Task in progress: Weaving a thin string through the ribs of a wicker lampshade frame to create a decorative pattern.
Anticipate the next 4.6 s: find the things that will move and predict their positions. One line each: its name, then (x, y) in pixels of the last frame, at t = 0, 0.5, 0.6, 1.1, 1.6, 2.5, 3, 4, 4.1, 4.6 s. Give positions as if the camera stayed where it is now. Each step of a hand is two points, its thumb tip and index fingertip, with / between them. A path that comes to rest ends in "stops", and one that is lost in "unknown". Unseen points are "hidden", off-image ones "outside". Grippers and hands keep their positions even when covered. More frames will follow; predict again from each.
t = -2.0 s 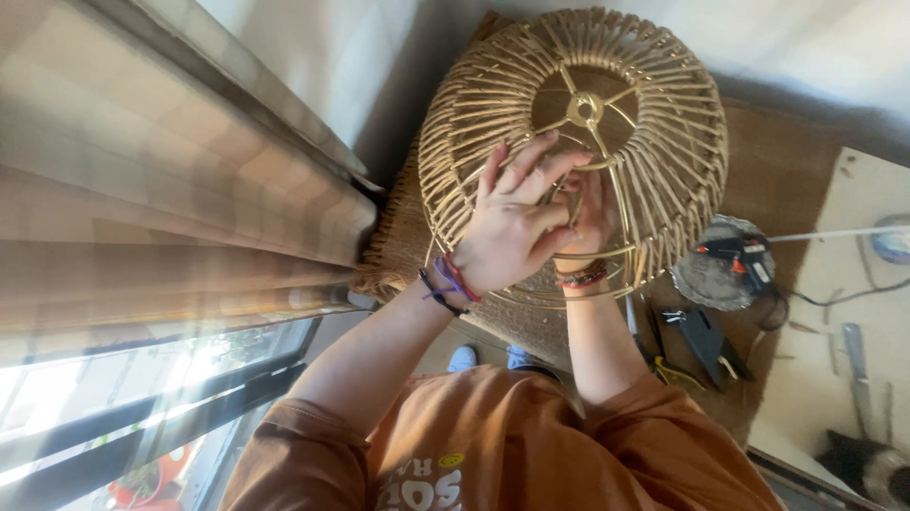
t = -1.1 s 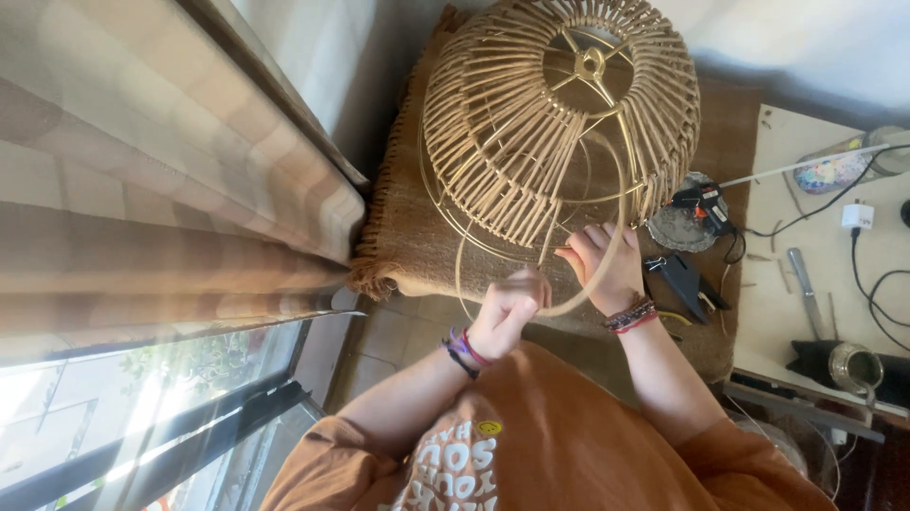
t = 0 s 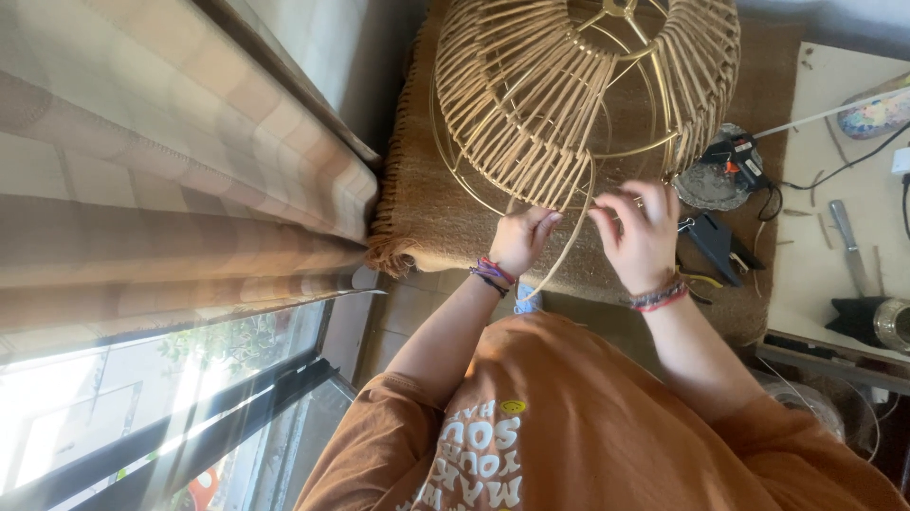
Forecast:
wicker lampshade with gold wire frame: (586, 88) (582, 80) (582, 79) (586, 80) (584, 77) (595, 54) (608, 40) (594, 75) (594, 76) (587, 77)
thin tan weaving string: (560, 258) (635, 273) (636, 287) (610, 257) (579, 328) (601, 56) (632, 53) (626, 104) (625, 106) (841, 80)
left hand: (558, 217)/(553, 229) (547, 223)/(539, 229) (556, 234)/(547, 230) (584, 280)/(577, 286) (574, 153)/(576, 156) (622, 42)/(605, 52) (640, 25)/(625, 42) (638, 41)/(624, 54) (641, 50)/(630, 60) (683, 155)/(673, 172)
right hand: (590, 209)/(599, 207) (546, 208)/(552, 212) (552, 209)/(554, 214) (547, 206)/(552, 206) (549, 209)/(554, 211) (570, 124)/(584, 117) (566, 142)/(583, 102) (611, 160)/(608, 164) (612, 162)/(609, 167) (615, 160)/(618, 155)

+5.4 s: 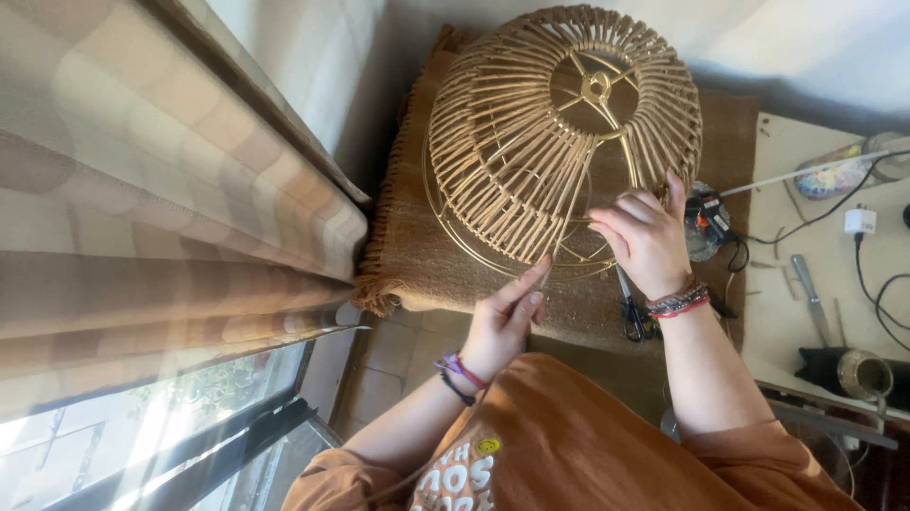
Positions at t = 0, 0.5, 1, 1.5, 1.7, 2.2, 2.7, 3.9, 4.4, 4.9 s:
thin tan weaving string: (526, 334) (349, 503) outside (306, 442) (472, 410) (601, 238) (599, 283) (532, 359) (528, 371) (523, 362)
left hand: (535, 295)/(547, 262) (532, 291)/(558, 254) (564, 288)/(558, 254) (598, 282)/(572, 223) (608, 274)/(601, 222) (594, 300)/(609, 260) (532, 206)/(586, 209) (526, 274)/(532, 273) stops
right hand: (589, 223)/(592, 219) (587, 224)/(591, 220) (563, 227)/(584, 218) (563, 213)/(583, 220) (567, 202)/(586, 219) (589, 231)/(615, 255) (648, 297)/(676, 322) (577, 224)/(576, 220) stops

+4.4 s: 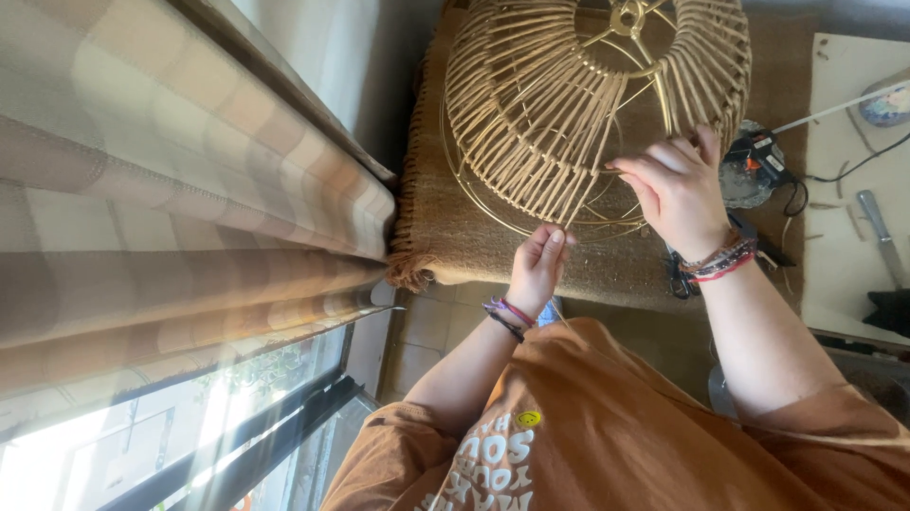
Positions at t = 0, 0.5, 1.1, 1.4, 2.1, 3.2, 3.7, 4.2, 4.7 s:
wicker lampshade with gold wire frame: (594, 97) (598, 100) (598, 100) (598, 97) (601, 98) (597, 98) (593, 84) (608, 75) (610, 72)
thin tan weaving string: (576, 334) (569, 325) (543, 296) (571, 309) (628, 296) (593, 336) (570, 303) (617, 254) (621, 131)
left hand: (558, 232)/(573, 239) (561, 229)/(572, 236) (547, 228)/(539, 237) (546, 224)/(541, 235) (562, 233)/(568, 236) (559, 234)/(548, 244) (647, 144)/(627, 154) (639, 147)/(622, 123) (643, 126)/(627, 124)
right hand: (622, 170)/(618, 166) (624, 167)/(622, 168) (612, 205)/(604, 202) (552, 204)/(568, 207) (633, 210)/(619, 211) (587, 254)/(584, 233) (563, 221)/(565, 223) (578, 150)/(586, 138) (560, 185)/(563, 162)

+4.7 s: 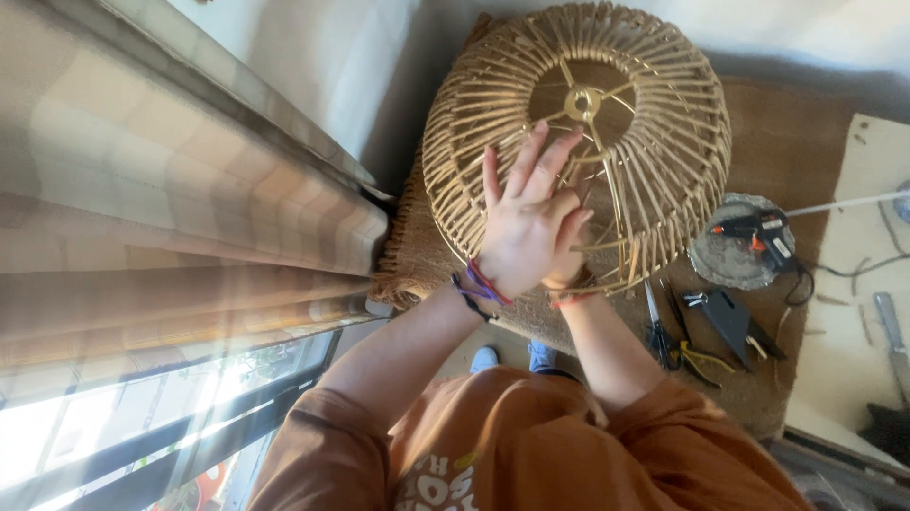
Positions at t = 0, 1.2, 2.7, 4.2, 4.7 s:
thin tan weaving string: (583, 206) (489, 413) (506, 345) (574, 191) (579, 185)
left hand: (589, 212)/(574, 207) (530, 310)/(518, 300) (548, 280)/(539, 266) (614, 123)/(588, 145) (605, 129)/(593, 139)
right hand: (528, 243)/(535, 221) (549, 288)/(565, 290) (539, 264)/(534, 281) (557, 203)/(558, 200) (585, 249)/(582, 241)

